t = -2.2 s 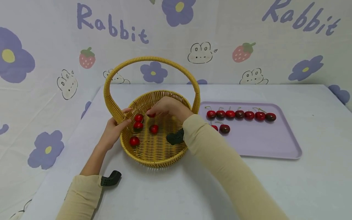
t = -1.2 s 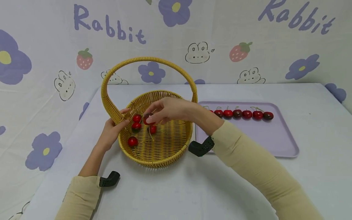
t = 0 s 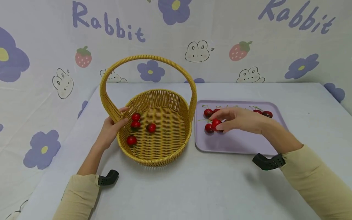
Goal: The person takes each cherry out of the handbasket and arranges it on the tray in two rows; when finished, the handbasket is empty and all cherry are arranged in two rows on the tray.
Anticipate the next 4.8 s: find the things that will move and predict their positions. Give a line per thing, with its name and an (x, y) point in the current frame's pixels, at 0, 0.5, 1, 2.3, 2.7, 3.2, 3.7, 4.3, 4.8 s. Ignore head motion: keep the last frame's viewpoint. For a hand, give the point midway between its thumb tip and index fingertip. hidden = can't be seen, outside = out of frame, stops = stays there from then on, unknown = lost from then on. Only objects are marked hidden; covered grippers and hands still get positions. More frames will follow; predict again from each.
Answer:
red cherry: (217, 125) (232, 127) (232, 130) stops
right hand: (214, 123) (228, 123) (229, 127) (230, 125) (232, 124) (230, 116) (205, 117) (173, 111) (160, 108)

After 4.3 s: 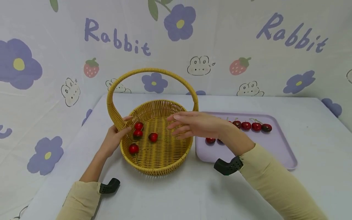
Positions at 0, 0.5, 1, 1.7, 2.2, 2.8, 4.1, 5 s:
red and dark cherry: (137, 134) (137, 134) (137, 134) (137, 134) (137, 134) (137, 134) (131, 141) (137, 139)
right hand: (175, 120) (163, 117) (157, 113) (153, 108) (149, 112) (145, 120) (135, 138) (140, 135)

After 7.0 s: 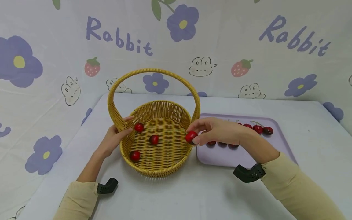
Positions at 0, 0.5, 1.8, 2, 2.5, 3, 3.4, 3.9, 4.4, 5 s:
red and dark cherry: (191, 137) (210, 139) (245, 142) stops
right hand: (192, 135) (209, 136) (242, 138) (243, 140) (242, 140) (240, 139) (240, 139) (243, 136) (246, 131) (224, 130)

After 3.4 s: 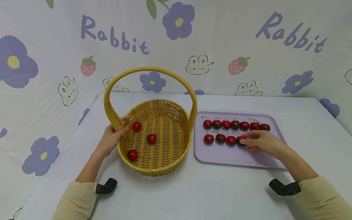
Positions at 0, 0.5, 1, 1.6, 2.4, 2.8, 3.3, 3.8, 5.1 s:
right hand: (237, 137) (240, 133) (244, 128) (222, 128) (188, 125) (175, 119) (162, 116) (152, 110) (143, 115)

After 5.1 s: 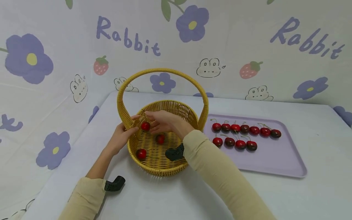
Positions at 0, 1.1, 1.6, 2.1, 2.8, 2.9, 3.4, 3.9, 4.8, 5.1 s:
red cherry: (145, 126) (145, 124) (158, 122) (162, 129) (197, 142) (203, 142) (222, 144) (238, 131) (263, 134) (265, 142)
right hand: (153, 115) (149, 122) (160, 120) (165, 129) (198, 139) (202, 139) (220, 141) (235, 130) (258, 133) (259, 139)

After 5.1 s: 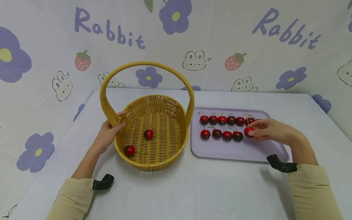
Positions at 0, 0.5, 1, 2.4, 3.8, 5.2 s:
right hand: (245, 129) (242, 134) (243, 133) (251, 127) (188, 115) (140, 132)

